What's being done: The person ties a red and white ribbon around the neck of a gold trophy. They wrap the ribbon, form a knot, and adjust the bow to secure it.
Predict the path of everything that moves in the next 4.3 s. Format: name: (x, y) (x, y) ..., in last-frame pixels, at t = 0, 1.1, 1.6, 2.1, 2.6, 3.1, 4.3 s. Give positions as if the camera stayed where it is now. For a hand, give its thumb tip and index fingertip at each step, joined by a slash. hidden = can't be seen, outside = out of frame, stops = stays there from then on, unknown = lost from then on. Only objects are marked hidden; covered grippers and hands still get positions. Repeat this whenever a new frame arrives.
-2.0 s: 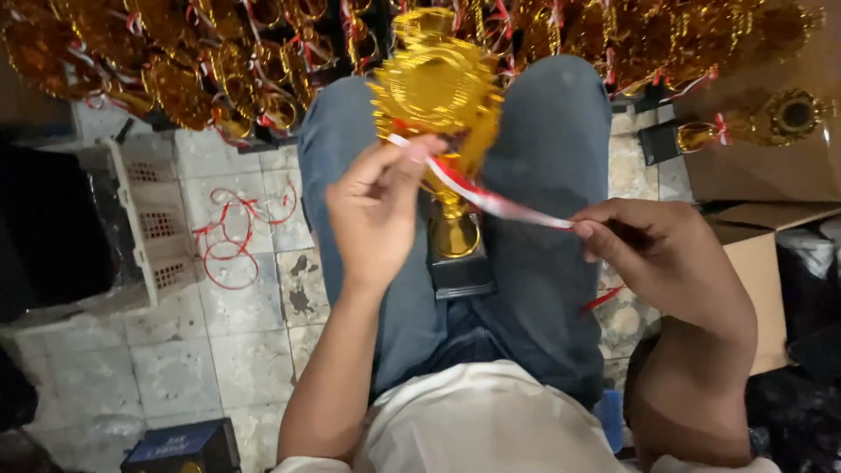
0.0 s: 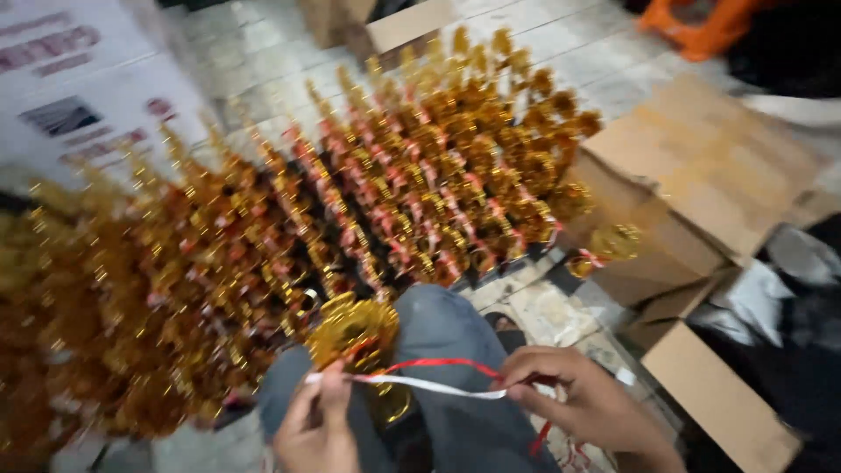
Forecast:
red and white ribbon: (434, 376) (450, 407) (449, 411) (447, 411) (445, 410) (456, 404) (341, 441)
right hand: (505, 386)/(497, 398) outside outside outside outside outside/(365, 472) (442, 420)/(447, 428)

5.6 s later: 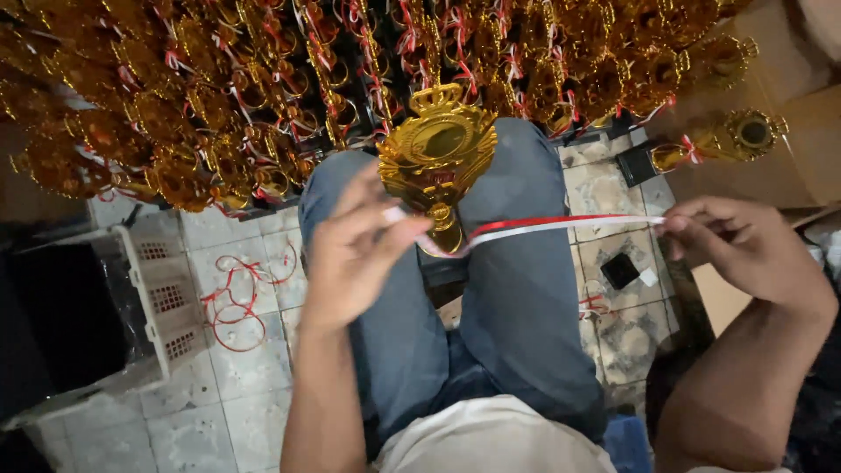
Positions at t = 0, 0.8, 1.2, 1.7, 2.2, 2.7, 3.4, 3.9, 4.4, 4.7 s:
gold trophy with black base: (440, 188) (440, 188) (440, 188) (426, 194) (373, 285) (434, 186) (451, 180) stops
red and white ribbon: (523, 226) (558, 213) (553, 204) (574, 227) (561, 290) (608, 264) (511, 353) (610, 313) (542, 272) (448, 246)
left hand: (409, 223)/(418, 217) (405, 188)/(412, 186) (401, 182)/(411, 178) (406, 198)/(418, 188) (339, 250)/(362, 271) (426, 182)/(440, 181) (326, 254)/(327, 263) (456, 185)/(468, 188) (325, 231)/(339, 237) (264, 248)/(278, 239)
right hand: (674, 223)/(661, 237) (729, 225)/(715, 239) (722, 218)/(711, 232) (757, 256)/(748, 263) (746, 228)/(771, 254) (747, 312)/(795, 309) outside/(818, 443) outside (745, 297)/(751, 299) (652, 251)/(636, 250)

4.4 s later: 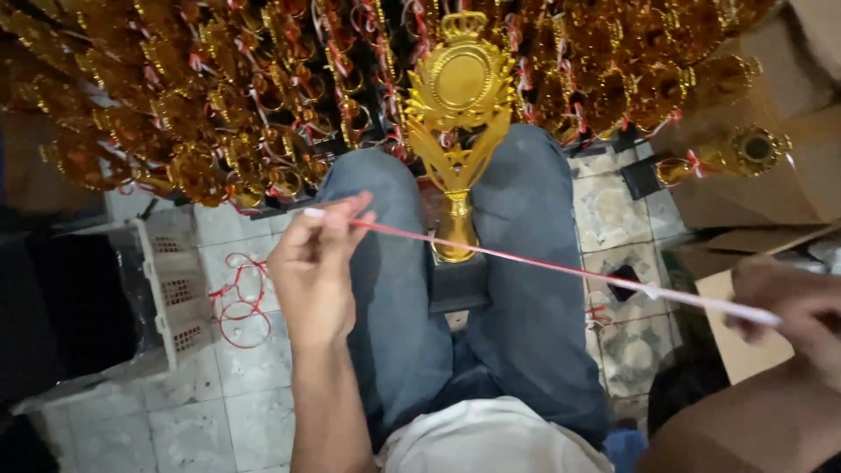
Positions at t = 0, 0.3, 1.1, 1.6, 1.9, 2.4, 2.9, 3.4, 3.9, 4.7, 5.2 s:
red and white ribbon: (545, 265) (456, 236) (422, 239) (439, 233) (432, 236) (441, 233) (456, 229) (463, 195) outside (425, 174) (435, 186)
left hand: (339, 212)/(352, 220) (281, 228)/(294, 221) (242, 237)/(256, 236) (201, 233)/(216, 232) (191, 236)/(207, 232) (225, 242)/(242, 237) (250, 252)/(259, 244) (230, 213)/(240, 209) (10, 40)/(26, 8) (238, 191)/(250, 193) (251, 204)/(265, 210)
right hand: (746, 300)/(752, 302) (653, 249)/(638, 247) (623, 244)/(607, 242) (643, 230)/(638, 231) (646, 237)/(640, 233) (642, 222)/(636, 223) (675, 210)/(665, 212) (685, 173)/(677, 185) unknown

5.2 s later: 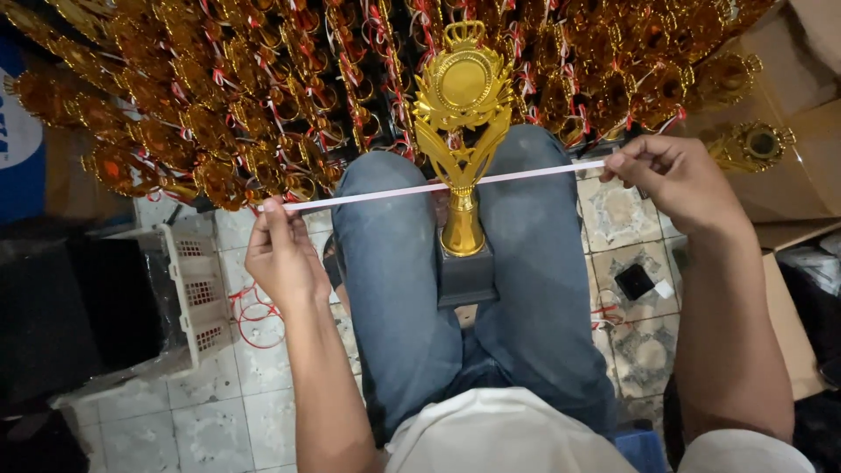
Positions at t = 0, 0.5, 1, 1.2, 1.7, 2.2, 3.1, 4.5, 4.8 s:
red and white ribbon: (438, 187) (437, 187) (438, 189) (439, 189) (444, 189) (462, 191) (481, 303) (471, 276) (476, 274)
left hand: (268, 206)/(281, 212) (279, 212)/(284, 207) (285, 211)/(286, 205) (285, 213)/(285, 207) (285, 214)/(286, 209) (293, 263)/(308, 269) (477, 383)/(494, 376) (494, 375)/(501, 367) (422, 315)/(431, 283)
right hand: (609, 160)/(604, 177) (606, 156)/(603, 164) (612, 156)/(609, 163) (614, 158)/(610, 165) (627, 163)/(621, 170) (648, 215)/(642, 220) (499, 376)/(500, 367) (475, 299)/(484, 308) (481, 299)/(487, 308)

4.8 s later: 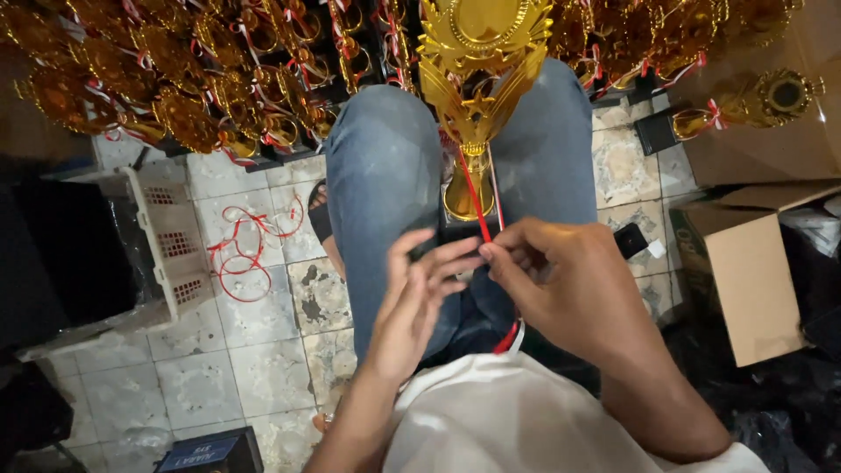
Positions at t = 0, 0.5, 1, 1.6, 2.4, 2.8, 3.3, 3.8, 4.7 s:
red and white ribbon: (484, 226) (484, 224) (481, 219) (482, 225) (488, 213) (492, 211) (492, 212) (478, 210) (479, 193)
left hand: (421, 271)/(430, 236) (470, 216)/(491, 204) (475, 209)/(490, 206) (476, 215)/(492, 205) (485, 218)/(491, 196) (488, 215)/(493, 193) (483, 217)/(490, 204) stops
right hand: (488, 254)/(494, 264) (491, 250)/(486, 248) (485, 251)/(487, 257) (496, 262)/(500, 258) (510, 256)/(510, 259) (519, 251)/(523, 257) (511, 257)/(518, 259) (502, 199)/(500, 196) (479, 192)/(510, 126)

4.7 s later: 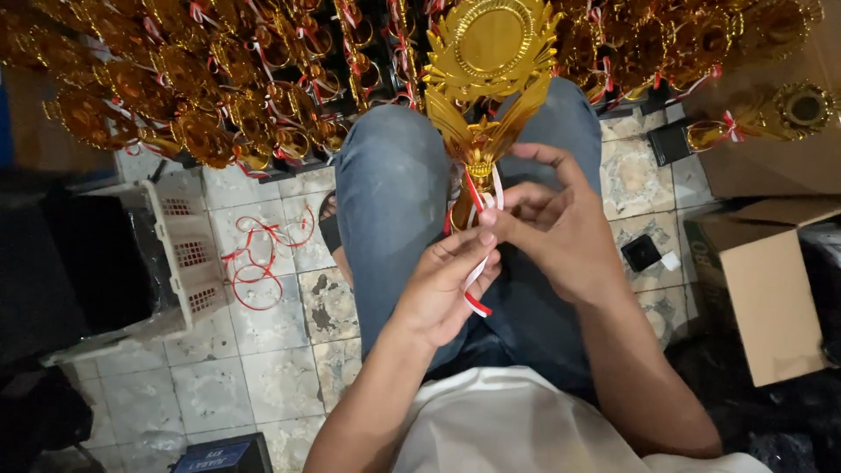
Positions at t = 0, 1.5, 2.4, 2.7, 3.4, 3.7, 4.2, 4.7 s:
left hand: (492, 237)/(495, 230) (491, 234)/(498, 226) (487, 235)/(491, 225) (481, 235)/(480, 228) (484, 226)/(482, 220) (487, 226)/(483, 218) stops
right hand: (484, 219)/(515, 151) (593, 199)/(582, 183) (493, 184)/(498, 192) (520, 210)/(528, 214) (533, 239)/(536, 254) (526, 249)/(527, 265) (586, 211)/(584, 202) (499, 235)/(493, 230)

